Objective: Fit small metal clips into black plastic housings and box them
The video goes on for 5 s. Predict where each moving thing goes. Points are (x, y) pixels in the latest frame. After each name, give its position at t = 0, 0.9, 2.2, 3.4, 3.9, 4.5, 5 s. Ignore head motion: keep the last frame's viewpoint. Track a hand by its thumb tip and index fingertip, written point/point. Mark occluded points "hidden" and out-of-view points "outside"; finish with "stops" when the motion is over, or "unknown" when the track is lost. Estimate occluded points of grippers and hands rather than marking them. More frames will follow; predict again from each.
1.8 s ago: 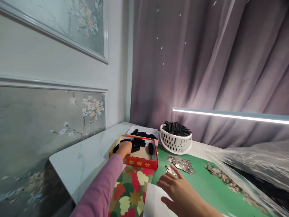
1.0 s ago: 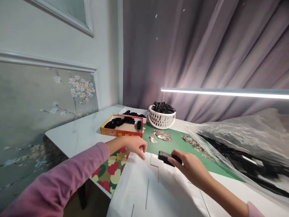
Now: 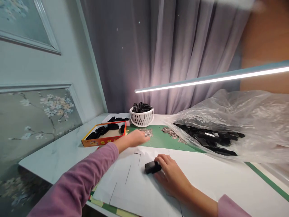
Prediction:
flat rectangular metal plate: hidden hidden hidden (138, 152) (137, 152) (149, 139) (149, 139)
left hand: (144, 138)/(145, 134) (133, 110)/(134, 106) (137, 151)/(137, 148) (134, 150)/(135, 150) (132, 151)/(135, 155) (133, 147)/(138, 141) (135, 148)/(138, 146)
right hand: (160, 172)/(153, 164) (157, 181)/(152, 171) (159, 181)/(151, 169) (160, 179)/(155, 161) (159, 180)/(154, 162) (160, 181)/(153, 164) (158, 172)/(157, 156)

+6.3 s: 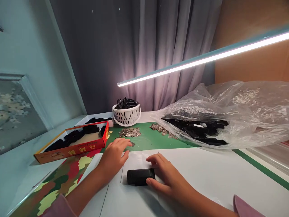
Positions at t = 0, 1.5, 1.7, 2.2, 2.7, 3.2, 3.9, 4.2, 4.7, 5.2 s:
flat rectangular metal plate: (132, 144) hidden (135, 160) (141, 163) (145, 176) (146, 177) (146, 178) (147, 177) (152, 163) (149, 173)
left hand: (126, 149)/(133, 147) (129, 163)/(141, 167) (130, 159)/(137, 163) (135, 161)/(141, 162) (136, 169)/(146, 164) (134, 170)/(147, 164) (136, 171)/(146, 167) (138, 171)/(147, 167) (136, 177)/(142, 169) (137, 178)/(145, 171)
right hand: (150, 181)/(146, 165) (153, 170)/(150, 162) (151, 174)/(149, 165) (148, 181)/(146, 165) (150, 175)/(148, 176) (149, 179)/(145, 166) (149, 177)/(147, 173) (150, 178)/(147, 177) (155, 168)/(154, 168) (155, 174)/(149, 170)

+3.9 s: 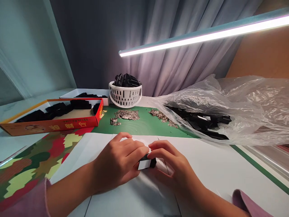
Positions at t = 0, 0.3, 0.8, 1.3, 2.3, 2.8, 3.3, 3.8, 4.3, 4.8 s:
black plastic housing: (144, 162) (144, 162) (140, 157) (144, 160) (144, 159) (143, 160) (143, 162) stops
flat rectangular metal plate: (144, 164) (146, 163) (152, 149) (148, 160) (146, 160) (147, 160) (146, 165) (147, 165) (147, 164) (147, 168)
left hand: (136, 158)/(149, 155) (138, 158)/(150, 155) (134, 162)/(141, 155) (135, 164)/(145, 158) (135, 162)/(145, 158) (137, 163)/(145, 158) (138, 162)/(144, 157) (138, 160)/(144, 157) (140, 162)/(144, 158) (141, 168)/(143, 164)
right hand: (150, 165)/(148, 161) (151, 166)/(148, 165) (158, 156)/(155, 155) (158, 162)/(151, 158) (161, 163)/(152, 161) (159, 163)/(153, 159) (159, 164)/(154, 164) (160, 160)/(158, 167) (160, 159)/(155, 164) (159, 160)/(157, 167)

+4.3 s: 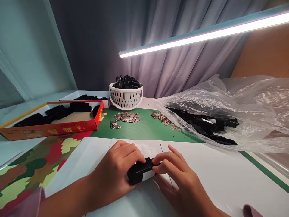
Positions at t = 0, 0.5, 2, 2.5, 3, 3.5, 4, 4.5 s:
flat rectangular metal plate: (149, 175) (149, 178) hidden hidden hidden (145, 167) (144, 162) hidden
left hand: (141, 172)/(144, 168) (141, 179)/(144, 174) (136, 178)/(141, 179) (134, 177)/(142, 174) (137, 171)/(143, 171) (129, 143)/(129, 143) (117, 136)/(120, 131) (117, 135)/(121, 134)
right hand: (162, 169)/(157, 175) (162, 170)/(160, 177) (162, 170)/(160, 174) (159, 169)/(152, 166) (155, 173)/(155, 172) (155, 177)/(147, 164) (156, 172)/(151, 156) (157, 161)/(156, 161)

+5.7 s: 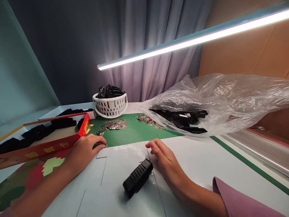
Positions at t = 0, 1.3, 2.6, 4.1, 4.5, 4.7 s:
black plastic housing: (138, 178) (135, 168) (135, 178) (128, 156) (127, 164) (123, 171)
flat rectangular metal plate: hidden hidden hidden (129, 159) (127, 170) hidden
left hand: (105, 144)/(106, 145) (101, 137)/(103, 138) (105, 138)/(105, 140) (107, 137)/(112, 134) (108, 140)/(111, 140) (109, 140)/(109, 142)
right hand: (151, 141)/(148, 151) (153, 173)/(138, 160) (145, 192)/(140, 156) (143, 152)/(141, 153) (141, 164)/(141, 161) (137, 178)/(134, 171)

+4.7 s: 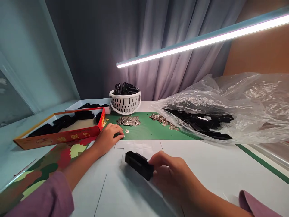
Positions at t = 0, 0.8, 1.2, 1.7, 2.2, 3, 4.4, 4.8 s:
black plastic housing: (139, 165) (141, 162) (141, 162) (141, 162) (141, 162) (148, 160) (169, 171) (163, 169)
small metal clip: hidden hidden hidden (153, 150) (156, 152) (160, 158) hidden hidden
left hand: (124, 134)/(124, 137) (123, 133)/(121, 134) (124, 132)/(123, 132) (151, 143)/(144, 145) (153, 159)/(149, 154) (160, 167)/(158, 164) (169, 188)/(166, 154) (154, 174)/(151, 147)
right hand: (153, 174)/(150, 167) (161, 169)/(149, 152) (161, 168)/(150, 151) (157, 162)/(154, 156) (160, 154)/(158, 158) (166, 161)/(168, 167) (166, 148)/(148, 152) (155, 158)/(147, 167)

